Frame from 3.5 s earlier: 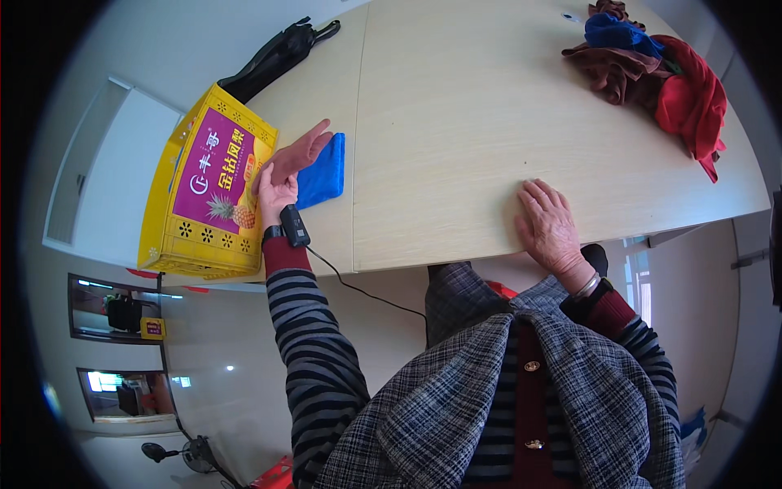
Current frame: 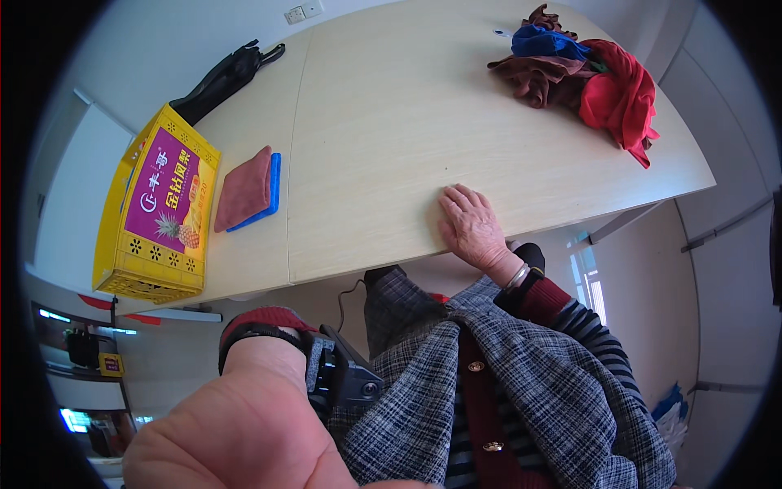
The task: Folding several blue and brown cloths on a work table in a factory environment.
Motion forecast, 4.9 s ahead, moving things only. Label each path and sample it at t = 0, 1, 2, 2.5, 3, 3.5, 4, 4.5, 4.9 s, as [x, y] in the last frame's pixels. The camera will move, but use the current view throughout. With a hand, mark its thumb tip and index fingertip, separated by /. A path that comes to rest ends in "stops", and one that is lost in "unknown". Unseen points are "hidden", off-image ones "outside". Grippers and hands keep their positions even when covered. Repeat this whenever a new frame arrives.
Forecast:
blue cloth: [547, 44] [547, 44] [551, 25] [423, 175] [417, 203] [412, 184] [430, 201] [392, 195] [382, 197]

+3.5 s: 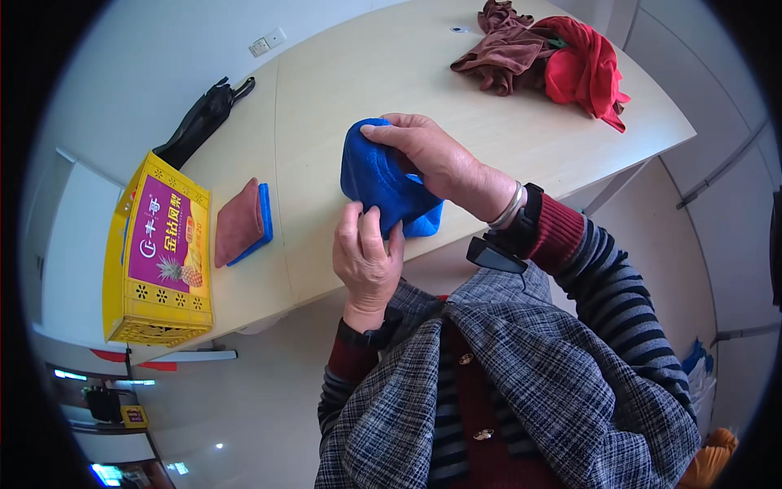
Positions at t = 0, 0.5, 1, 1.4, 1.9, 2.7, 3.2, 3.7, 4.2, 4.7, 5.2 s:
blue cloth: [385, 183] [407, 198] [373, 198] [362, 200] [384, 165] [399, 113] [483, 165] [647, 239] [648, 249] [606, 179] [451, 163]
left hand: [396, 224]/[375, 205] [342, 188]/[341, 186] [283, 99]/[296, 103] [200, 92]/[217, 85] [102, 180]/[115, 169] [129, 183]/[141, 180] [363, 180]/[356, 182] [623, 214]/[630, 217] [585, 181]/[590, 182] [273, 156]/[280, 139] [247, 177]/[252, 176]
right hand: [362, 127]/[361, 139] [381, 121]/[385, 134] [396, 201]/[394, 185] [413, 198]/[405, 195] [572, 88]/[560, 89] [607, 16]/[593, 8] [485, 156]/[481, 151] [689, 204]/[681, 201] [739, 268]/[735, 264] [715, 133]/[707, 126] [555, 61]/[550, 65]

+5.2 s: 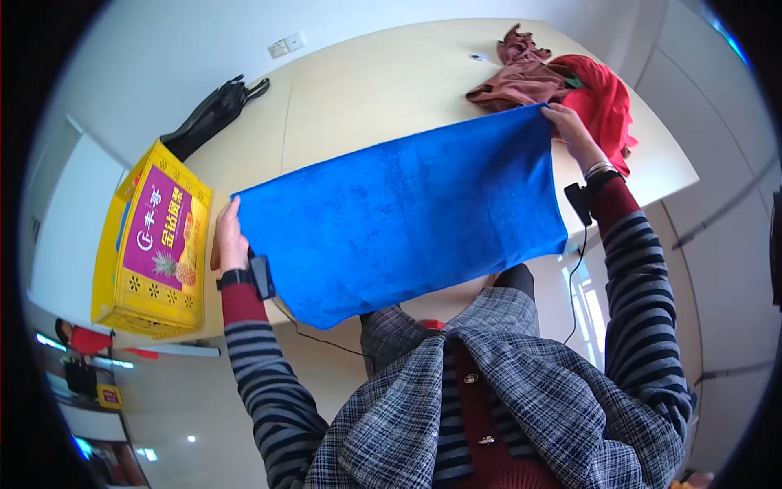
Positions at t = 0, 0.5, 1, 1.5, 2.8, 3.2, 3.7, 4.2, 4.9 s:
blue cloth: [403, 214] [391, 228] [418, 233] [419, 208] [401, 238] [430, 147] [397, 141] [379, 164] [384, 207]
left hand: [234, 196]/[240, 195] [279, 170]/[281, 183] [406, 208]/[398, 213] [415, 229]/[414, 223] [369, 155]/[366, 161] [278, 67]/[275, 77] [219, 78]/[218, 83] [245, 49]/[245, 53] [278, 184]/[280, 181]
right hand: [540, 103]/[534, 106] [459, 127]/[456, 132] [413, 201]/[417, 214] [419, 215]/[419, 233] [443, 238]/[442, 235] [542, 108]/[538, 108] [489, 88]/[478, 87] [505, 85]/[496, 84] [324, 286]/[325, 284]

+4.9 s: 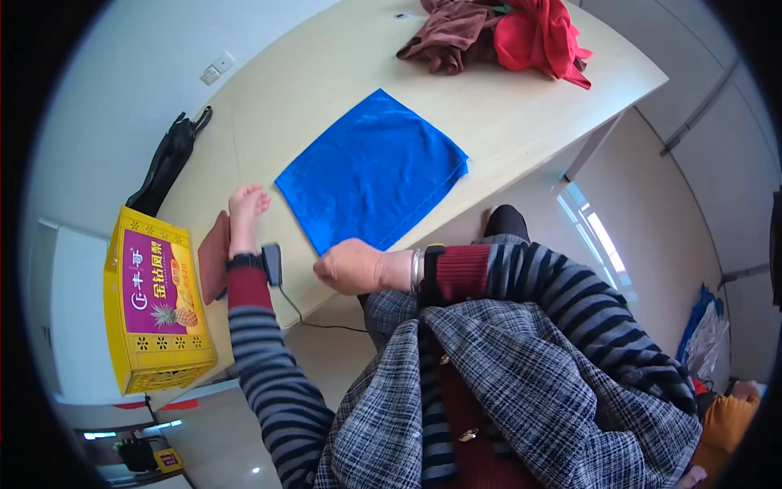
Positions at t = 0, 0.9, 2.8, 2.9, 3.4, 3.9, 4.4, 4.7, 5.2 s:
blue cloth: [370, 175] [367, 179] [397, 178] [400, 179] [393, 188] [398, 190] [395, 190] [394, 186] [381, 194]
left hand: [259, 189]/[260, 187] [341, 269]/[336, 261] [336, 276]/[334, 265] [334, 276]/[333, 264] [347, 281]/[344, 271] [347, 288]/[343, 280] [351, 291]/[348, 281] [327, 288]/[324, 280] [301, 280]/[298, 269]
right hand: [331, 272]/[331, 270] [479, 151]/[465, 147] [499, 170]/[490, 166] [507, 171]/[498, 167] [501, 179]/[495, 176] [504, 186]/[496, 182] [500, 190]/[499, 184] [497, 208]/[502, 204] [432, 113]/[434, 103]

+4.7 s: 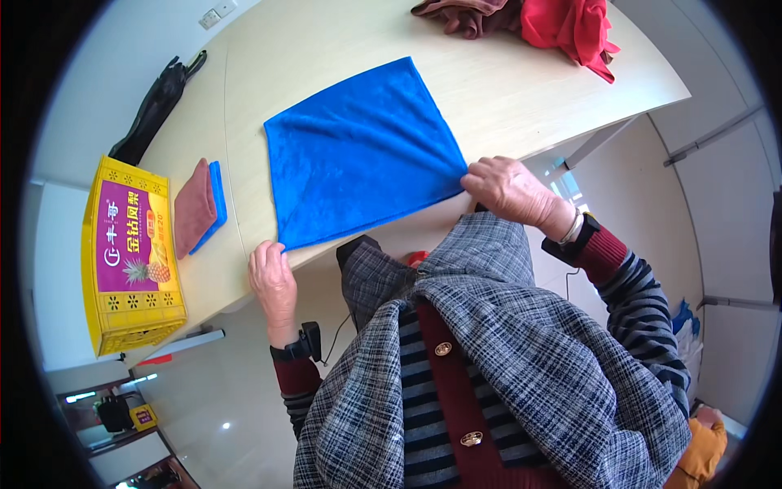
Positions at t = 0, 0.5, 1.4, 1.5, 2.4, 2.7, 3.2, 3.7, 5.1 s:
blue cloth: [360, 153] [350, 156] [347, 157] [352, 155] [381, 127] [383, 121] [387, 124] [355, 156] [349, 159]
left hand: [283, 255]/[280, 247] [261, 242]/[258, 231] [360, 232]/[349, 217] [356, 224]/[345, 210] [327, 186]/[318, 188] [312, 177]/[307, 178] [292, 198]/[293, 198] [295, 208]/[285, 202] [309, 208]/[282, 196]
right hand: [474, 191]/[481, 188] [421, 73]/[425, 61] [420, 75]/[421, 69] [423, 74]/[425, 68] [440, 62]/[443, 59] [445, 59]/[448, 56] [452, 61]/[464, 63] [442, 66]/[442, 60] [324, 111]/[309, 94]

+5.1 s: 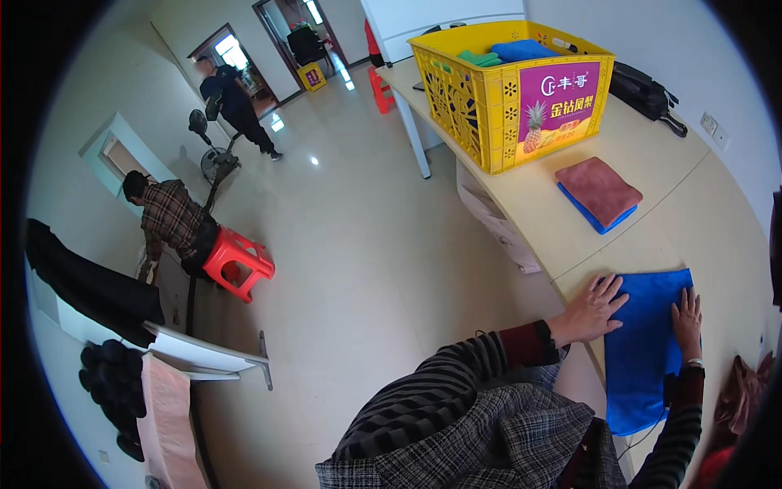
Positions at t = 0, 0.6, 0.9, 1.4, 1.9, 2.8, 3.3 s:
left hand: [618, 326]/[626, 296] [619, 323]/[624, 293] [611, 325]/[620, 298] [594, 332]/[606, 312] [496, 271]/[498, 263] [481, 312]/[480, 316] [488, 317]/[488, 320]
right hand: [675, 308]/[687, 289] [630, 399]/[644, 366] [622, 403]/[641, 372] [620, 412]/[634, 384] stops

